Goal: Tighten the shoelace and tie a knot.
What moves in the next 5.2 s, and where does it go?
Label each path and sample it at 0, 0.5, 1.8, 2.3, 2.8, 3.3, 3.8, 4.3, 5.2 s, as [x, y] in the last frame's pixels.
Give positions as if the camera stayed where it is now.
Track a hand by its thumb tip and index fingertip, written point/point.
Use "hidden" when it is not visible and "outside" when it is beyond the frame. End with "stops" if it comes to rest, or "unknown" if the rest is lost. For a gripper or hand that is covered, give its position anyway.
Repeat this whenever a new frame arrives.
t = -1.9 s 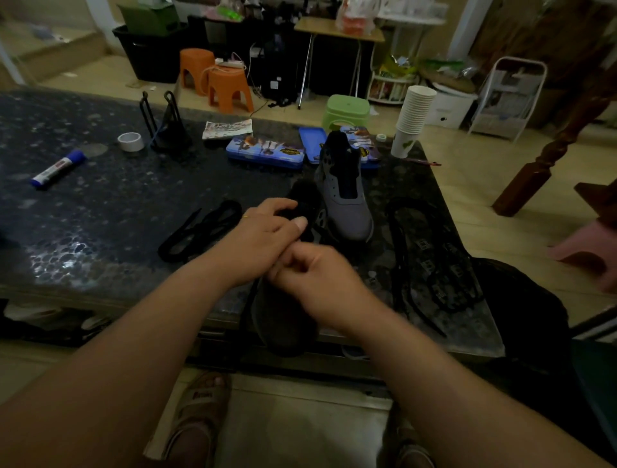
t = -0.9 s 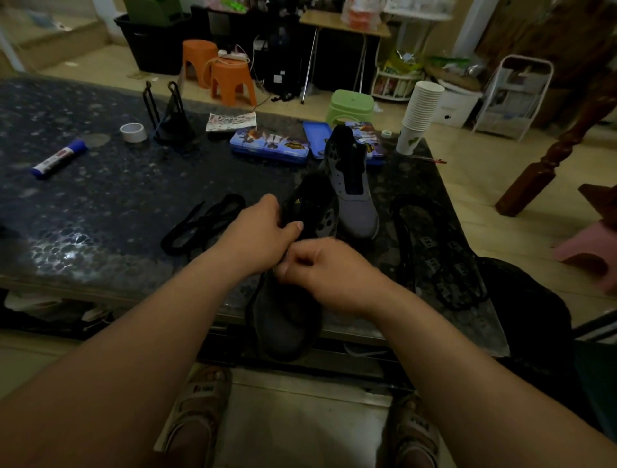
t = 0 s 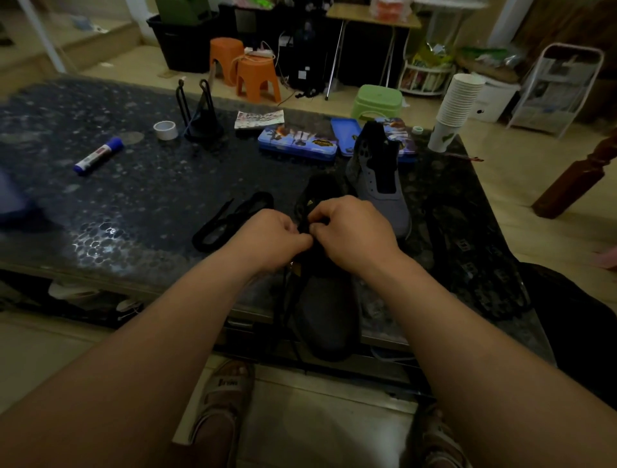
black shoelace of the sneaker: [309, 241] [310, 244] [332, 272] [345, 268] [324, 260] [325, 245] [339, 252] [331, 255] [309, 242]
left hand: [305, 241]/[294, 250] [306, 241]/[300, 249] [335, 232]/[336, 255] [348, 253]/[326, 267] [313, 244]/[314, 251] [296, 179]/[302, 187] [339, 241]/[334, 225] [333, 238]/[331, 221] [312, 249]/[301, 238]
right hand: [314, 220]/[305, 219] [310, 229]/[321, 241] [345, 284]/[344, 298] [359, 253]/[363, 264] [317, 278]/[342, 268] [343, 213]/[347, 215] [336, 256]/[350, 258] [333, 261]/[355, 254] [317, 234]/[315, 228]

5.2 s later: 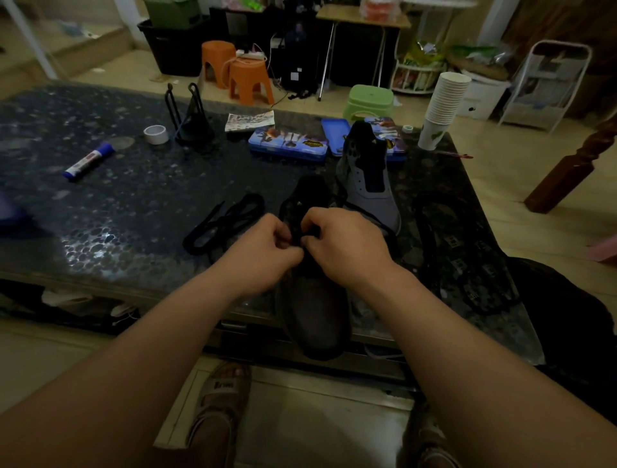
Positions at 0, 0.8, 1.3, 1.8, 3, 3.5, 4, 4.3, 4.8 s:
black shoelace of the sneaker: [298, 242] [297, 243] [308, 245] [324, 235] [293, 271] [308, 253] [311, 247] [305, 241] [315, 245]
left hand: [300, 249]/[290, 238] [296, 254]/[289, 244] [301, 259]/[295, 248] [309, 227]/[305, 233] [291, 274]/[289, 299] [252, 233]/[240, 236] [285, 169]/[286, 182] [245, 165]/[239, 147] [314, 258]/[289, 244]
right hand: [305, 234]/[303, 228] [301, 241]/[303, 239] [307, 257]/[331, 255] [371, 179]/[368, 181] [292, 243]/[297, 258] [325, 248]/[343, 251] [376, 187]/[374, 183] [322, 234]/[310, 226] [326, 242]/[332, 245]

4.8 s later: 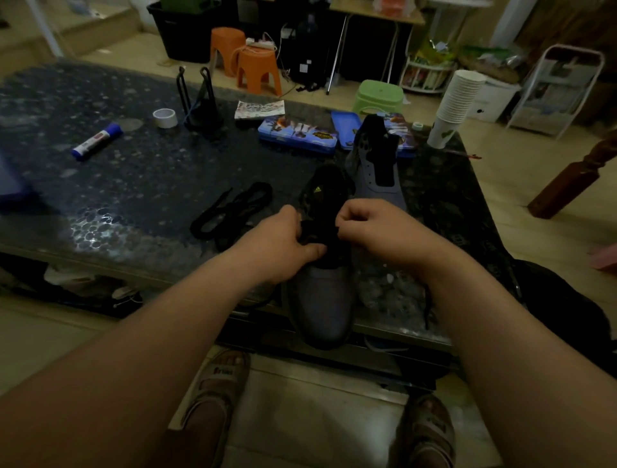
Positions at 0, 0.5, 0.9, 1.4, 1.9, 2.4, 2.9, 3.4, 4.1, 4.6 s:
black shoelace of the sneaker: [325, 234] [335, 232] [348, 225] [347, 243] [336, 247] [328, 248] [326, 246] [309, 243] [308, 240] [330, 246]
left hand: [322, 248]/[297, 233] [324, 243]/[305, 241] [323, 244]/[302, 241] [324, 245]/[299, 241] [325, 244]/[299, 220] [322, 245]/[310, 218] [323, 240]/[319, 238] [318, 267]/[302, 260] [325, 265]/[303, 257] [319, 227]/[307, 243]
right hand: [336, 232]/[342, 235] [361, 173]/[364, 198] [416, 184]/[412, 217] [416, 245]/[415, 272] [401, 274]/[414, 280] [334, 245]/[348, 245] [334, 247]/[329, 235] [316, 244]/[321, 253] [311, 245]/[336, 264] [361, 239]/[350, 245]

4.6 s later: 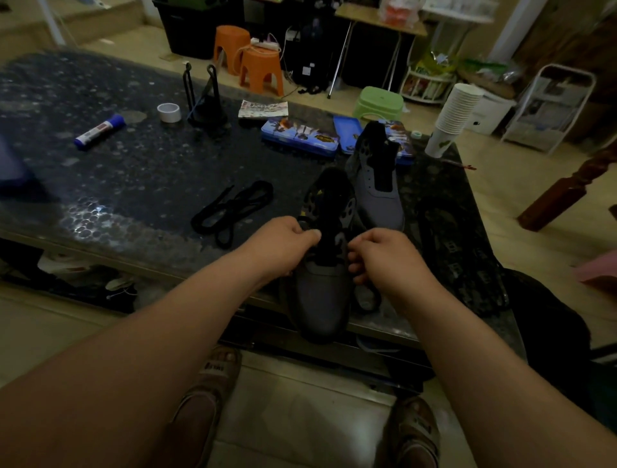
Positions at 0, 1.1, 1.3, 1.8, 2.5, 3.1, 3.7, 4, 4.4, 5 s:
black shoelace of the sneaker: [329, 246] [325, 249] [328, 251] [333, 248] [336, 245] [312, 245] [324, 244] stops
left hand: [319, 227]/[306, 242] [318, 238]/[308, 245] [315, 239]/[307, 247] [320, 236]/[308, 250] [319, 236]/[303, 244] [296, 243]/[305, 246] [300, 226]/[304, 240] [316, 231]/[304, 248] [297, 238]/[299, 245] [316, 235]/[306, 246]
right hand: [359, 240]/[349, 246] [336, 239]/[347, 254] [342, 254]/[343, 259] [347, 239]/[354, 244] [350, 242]/[363, 245] [332, 222]/[341, 240] [345, 227]/[350, 243] [335, 235]/[344, 246] [367, 255]/[375, 261] [339, 233]/[352, 242]

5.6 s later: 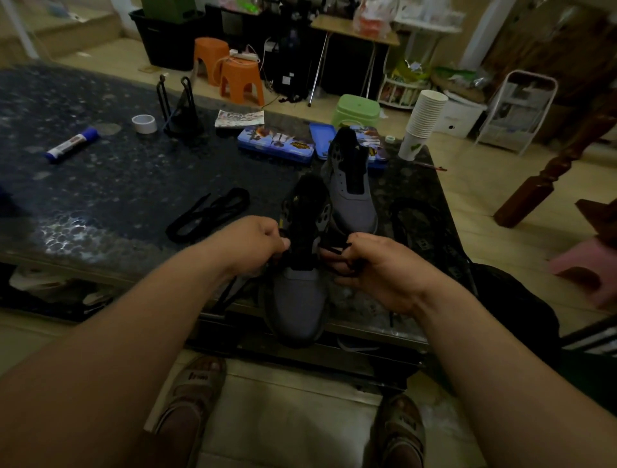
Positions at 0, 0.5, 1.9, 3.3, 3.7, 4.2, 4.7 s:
grey and black sneaker with yellow marks: [298, 266] [298, 269] [310, 268] stops
black shoelace of the sneaker: [308, 251] [300, 250] [336, 260] [313, 256] [315, 258] [322, 259] [325, 257]
left hand: [285, 244]/[277, 250] [289, 234]/[283, 249] [312, 247]/[292, 258] [301, 261]/[309, 255] [307, 266]/[301, 262] [309, 254]/[292, 267] [315, 254]/[295, 264]
right hand: [339, 258]/[352, 255] [326, 234]/[332, 238] [383, 222]/[377, 224] [324, 260]/[319, 257] [322, 258]/[338, 275] [328, 256]/[328, 254] [331, 256]/[335, 258]

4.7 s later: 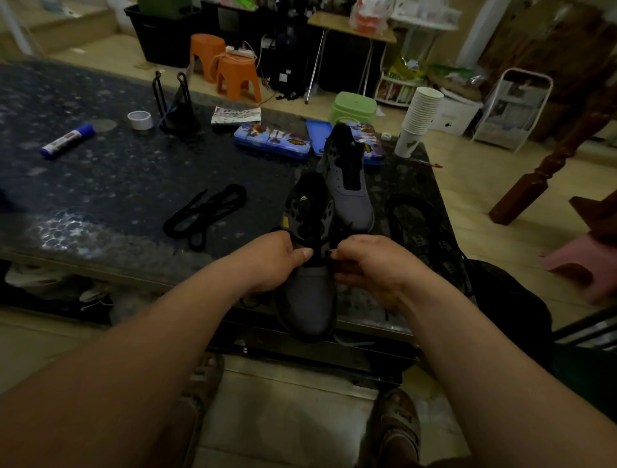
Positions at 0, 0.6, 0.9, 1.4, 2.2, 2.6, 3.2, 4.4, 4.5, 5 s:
black shoelace of the sneaker: [321, 252] [330, 257] [319, 256] [314, 252] [336, 272] [319, 258] [311, 252] [308, 257] [306, 258] [293, 265]
left hand: [311, 249]/[291, 259] [307, 245]/[293, 259] [310, 244]/[293, 257] [307, 239]/[294, 255] [307, 245]/[294, 259] [306, 245]/[296, 262] [300, 250]/[296, 258] [302, 275]/[291, 268] [296, 275]/[289, 270] [277, 260]/[264, 267]
right hand: [327, 251]/[330, 253] [342, 253]/[352, 276] [321, 256]/[336, 265] [315, 238]/[330, 259] [363, 276]/[380, 283] [324, 254]/[339, 266] [333, 238]/[325, 238] [316, 254]/[311, 241] stops

